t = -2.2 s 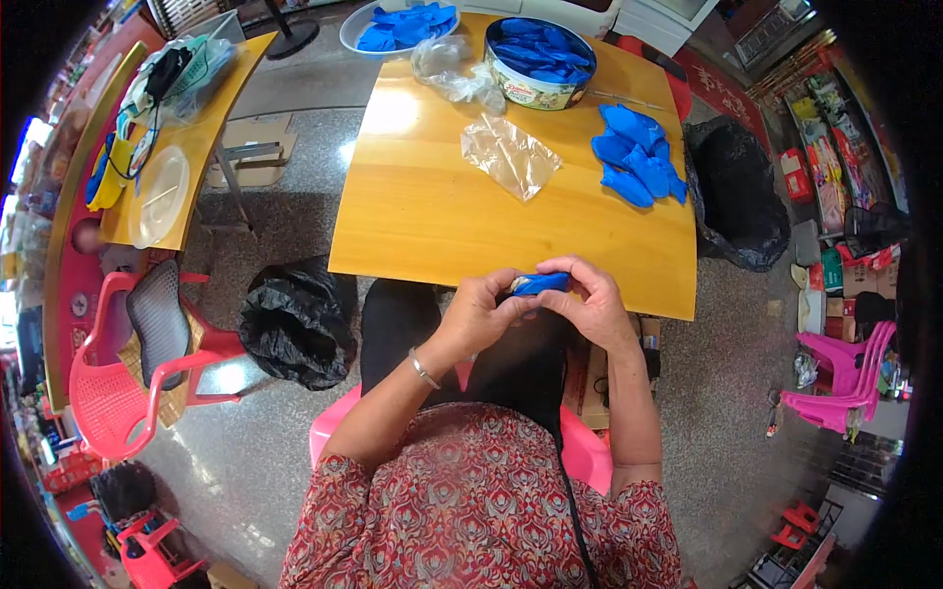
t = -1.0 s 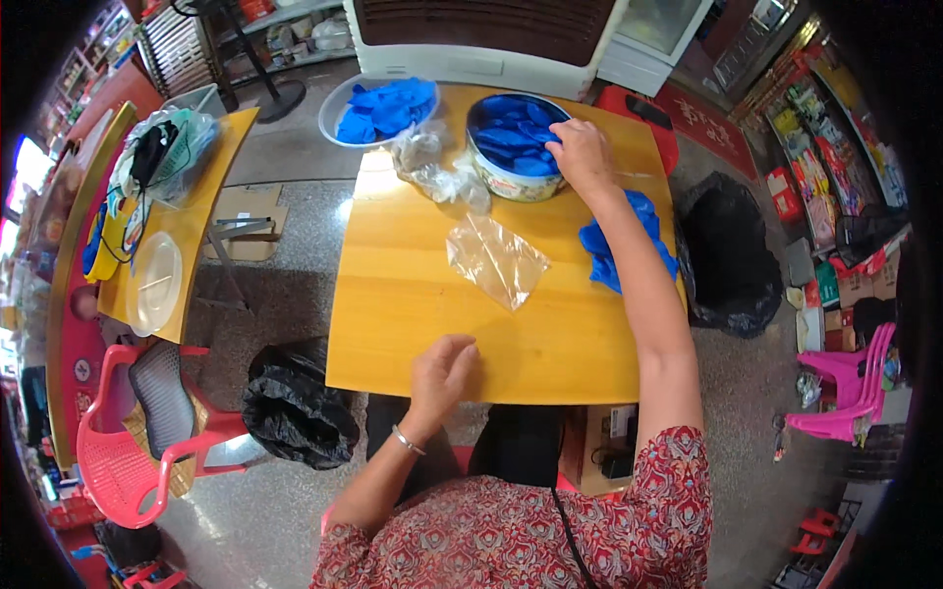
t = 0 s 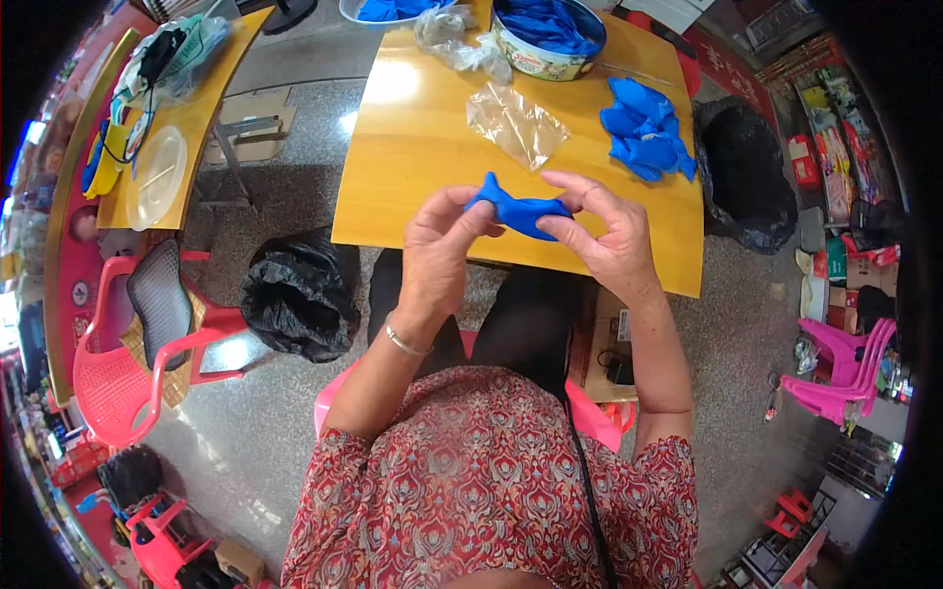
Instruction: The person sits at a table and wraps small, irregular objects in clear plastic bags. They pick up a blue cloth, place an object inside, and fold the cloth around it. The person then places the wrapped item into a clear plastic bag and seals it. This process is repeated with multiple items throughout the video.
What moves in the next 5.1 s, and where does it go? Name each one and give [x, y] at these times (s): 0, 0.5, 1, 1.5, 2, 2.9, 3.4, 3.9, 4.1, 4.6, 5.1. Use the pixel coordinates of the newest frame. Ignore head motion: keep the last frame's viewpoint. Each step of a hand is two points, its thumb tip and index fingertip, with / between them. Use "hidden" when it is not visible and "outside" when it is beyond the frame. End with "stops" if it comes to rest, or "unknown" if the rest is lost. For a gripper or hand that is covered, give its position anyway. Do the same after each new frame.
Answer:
fish-shaped blue cloth pouch: [519, 211] [523, 235] [539, 246] [522, 241] [525, 250] [509, 249] [501, 225] [496, 225] [485, 198] [546, 222] [557, 204]
crumpled plastic-wrapped grey wad: [485, 57] [485, 57] [485, 57] [485, 57] [485, 57] [485, 57] [485, 57] [485, 57] [491, 55] [549, 97] [535, 174]
left hand: [486, 205]/[489, 194] [472, 236]/[482, 221] [514, 259]/[515, 250] [506, 245]/[500, 242] [497, 241]/[501, 236] [496, 247]/[498, 242] [490, 246]/[500, 219] [466, 227]/[468, 213] [459, 211]/[459, 201] [527, 241]/[531, 216] [527, 194]/[529, 176]
right hand: [547, 224]/[550, 178] [550, 234]/[552, 213] [547, 243]/[547, 220] [535, 230]/[533, 213] [545, 220]/[534, 202] [517, 251]/[520, 245] [510, 248]/[514, 238] [509, 105]/[518, 101] [503, 75]/[516, 73] [561, 122]/[563, 110] [530, 224]/[546, 202]

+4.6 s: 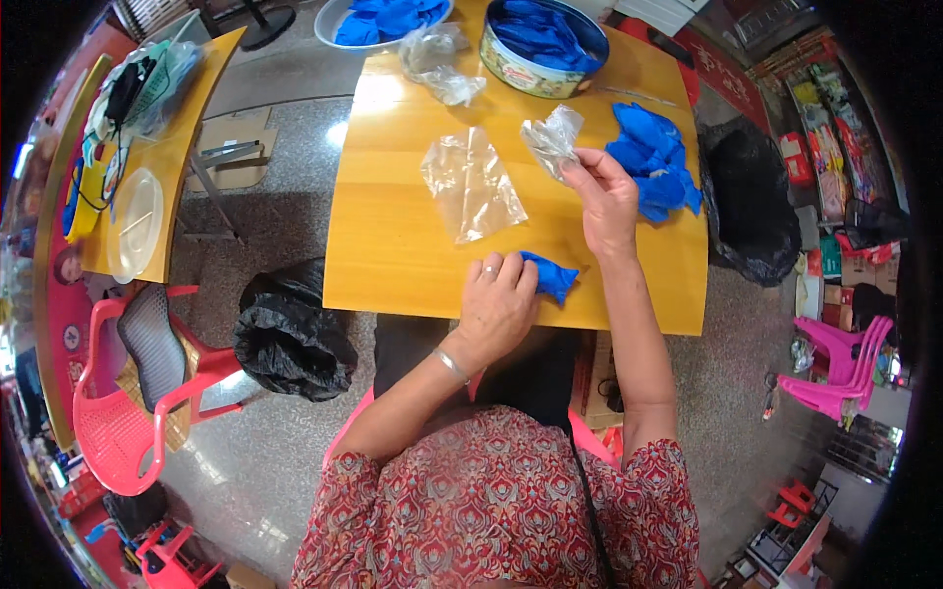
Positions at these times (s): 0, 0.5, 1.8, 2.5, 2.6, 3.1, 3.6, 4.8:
fish-shaped blue cloth pouch: [547, 275] [560, 264] [560, 264] [560, 264] [560, 264] [558, 255] [563, 278] [567, 304]
crumpled plastic-wrapped grey wad: [553, 141] [540, 245] [569, 360] [616, 336] [624, 334] [604, 308] [608, 287] [600, 310]
left hand: [526, 294]/[530, 269] [530, 262]/[531, 236] [565, 367]/[553, 309] [524, 309]/[545, 270] [519, 285]/[547, 256] [533, 264]/[528, 257] [531, 280]/[535, 279] [541, 316]/[538, 302]
right hand: [563, 166]/[565, 150] [532, 292]/[550, 270] [574, 346]/[560, 326] [616, 332]/[604, 306] [624, 330]/[613, 304] [590, 313]/[591, 276] [591, 291]/[605, 252] [576, 304]/[580, 268]

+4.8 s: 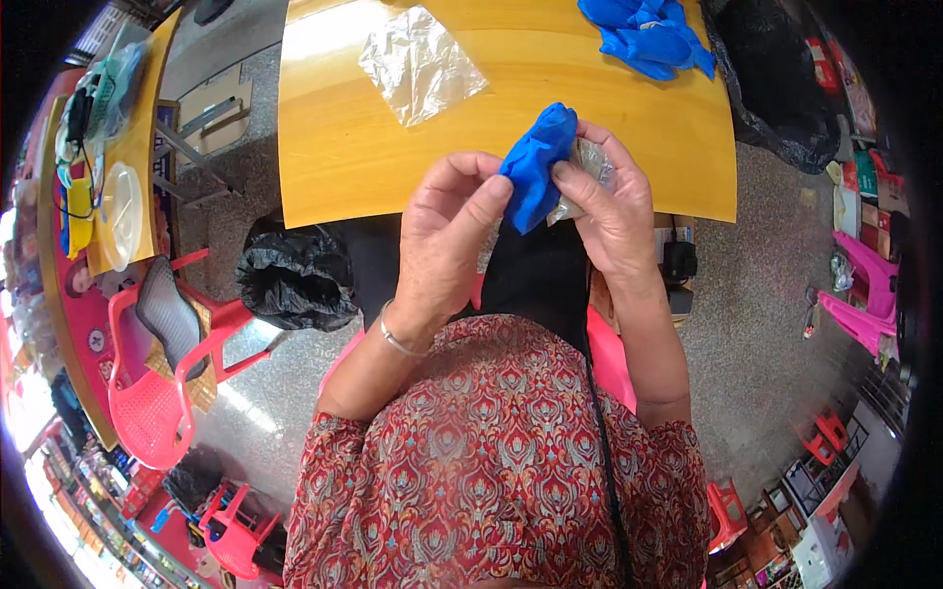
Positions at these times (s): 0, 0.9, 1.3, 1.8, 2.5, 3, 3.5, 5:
fish-shaped blue cloth pouch: [535, 165] [518, 130] [524, 125] [532, 131] [541, 146] [537, 142] [530, 159] [498, 193]
crumpled plastic-wrapped grey wad: [585, 169] [541, 179] [551, 174] [554, 173] [554, 191] [556, 179] [556, 185] [591, 204]
left hand: [504, 185]/[500, 169] [500, 159]/[498, 152] [504, 171]/[506, 158] [511, 166]/[507, 160] [514, 170]/[511, 161] [509, 170]/[505, 161] [515, 175]/[513, 177] [478, 195]/[490, 174]
right hand: [558, 169]/[559, 126] [525, 189]/[533, 154] [529, 176]/[539, 156] [541, 171]/[554, 152] [537, 184]/[540, 165] [526, 171]/[544, 160] [540, 168]/[539, 159] [562, 199]/[560, 182]

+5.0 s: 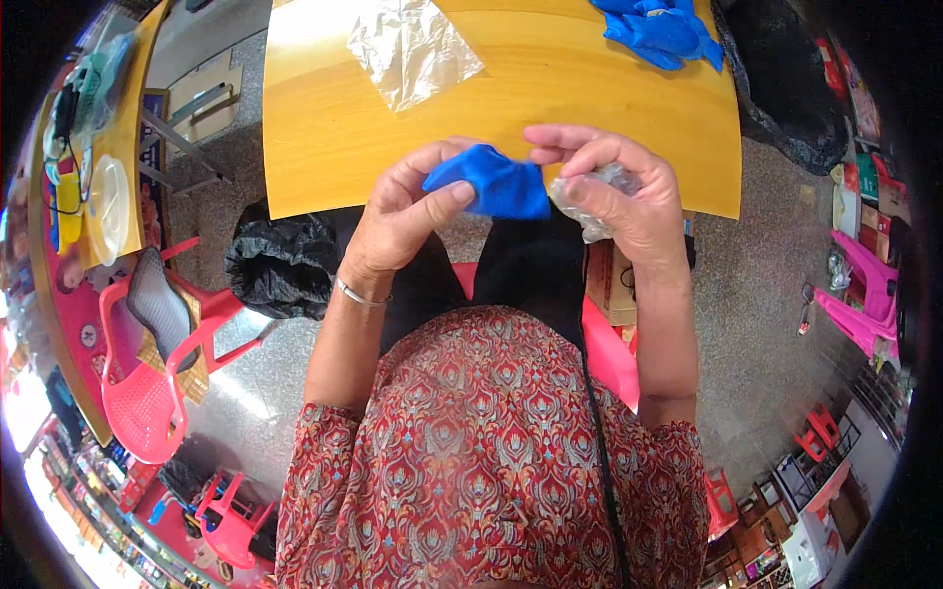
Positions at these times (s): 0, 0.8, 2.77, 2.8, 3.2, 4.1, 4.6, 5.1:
fish-shaped blue cloth pouch: [494, 183] [485, 178] [496, 121] [494, 122] [490, 129] [527, 128] [499, 136] [506, 153]
crumpled plastic-wrapped grey wad: [594, 197] [561, 199] [526, 173] [526, 174] [537, 169] [561, 147] [544, 158] [548, 168]
left hand: [472, 185]/[486, 162] [475, 155]/[473, 137] [494, 155]/[491, 155] [495, 156]/[492, 156] [499, 162]/[499, 158] [540, 187]/[526, 164] [507, 169]/[499, 170] [518, 200]/[505, 190]
right hand: [563, 191]/[561, 173] [533, 177]/[530, 154] [525, 159]/[524, 139] [517, 164]/[517, 144] [512, 164]/[512, 151] [534, 133]/[539, 118] [519, 173]/[517, 134] [524, 166]/[533, 149]

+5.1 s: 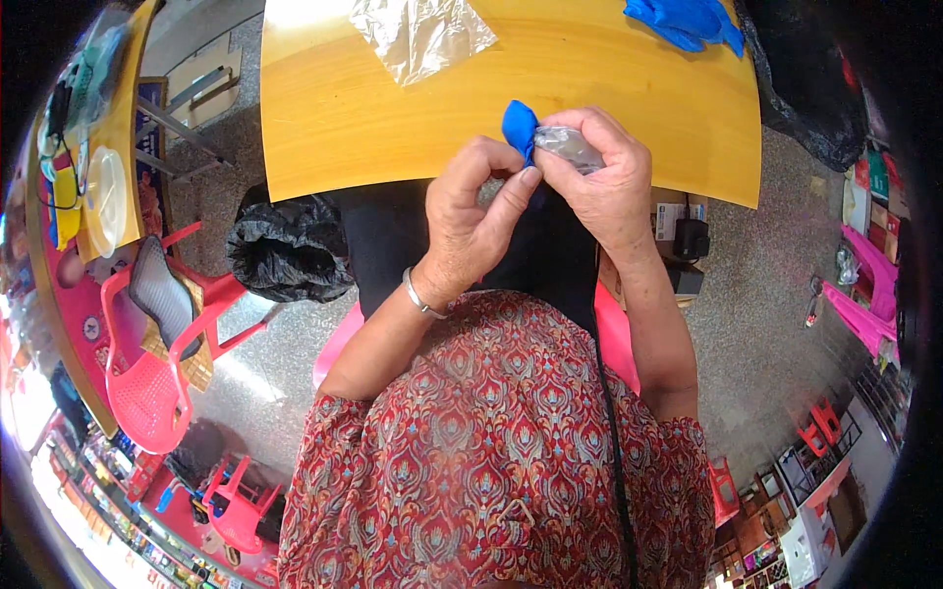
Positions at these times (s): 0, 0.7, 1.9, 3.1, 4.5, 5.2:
fish-shaped blue cloth pouch: [520, 131] [515, 151] [520, 131] [513, 135] [543, 136] [520, 103]
crumpled plastic-wrapped grey wad: [566, 147] [557, 145] [565, 160] [535, 182] [581, 161] [551, 134]
left hand: [534, 180]/[519, 169] [513, 167]/[504, 156] [517, 154]/[512, 119] [479, 150]/[540, 140] [535, 173]/[505, 118] [508, 119]/[501, 118]
right hand: [540, 145]/[550, 127] [533, 163]/[526, 112] [539, 153]/[555, 125] [499, 217]/[520, 148] [548, 153]/[558, 122] [528, 128]/[543, 111]

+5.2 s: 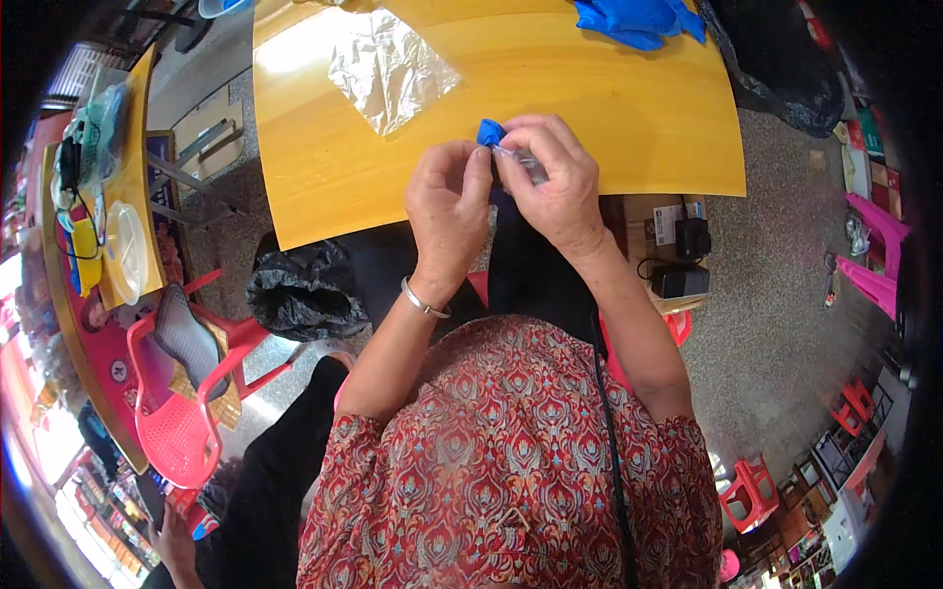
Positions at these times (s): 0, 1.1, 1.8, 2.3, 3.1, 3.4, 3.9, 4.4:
fish-shaped blue cloth pouch: [491, 137] [464, 129] [463, 122] [450, 127] [442, 160] [427, 150] [409, 164] [393, 179]
crumpled plastic-wrapped grey wad: [523, 162] [490, 154] [488, 146] [479, 137] [465, 148] [463, 147] [468, 163] [427, 214]
left hand: [482, 153]/[476, 154] [455, 149]/[453, 138] [458, 169]/[457, 156] [451, 184]/[456, 165] [428, 145]/[420, 131] [422, 158]/[425, 129] [418, 182]/[402, 143] [410, 194]/[392, 149]
right hand: [501, 159]/[512, 141] [481, 165]/[474, 126] [479, 157]/[479, 124] [469, 143]/[481, 134] [466, 150]/[443, 129] [460, 165]/[432, 133] [453, 191]/[442, 125] [438, 226]/[418, 192]

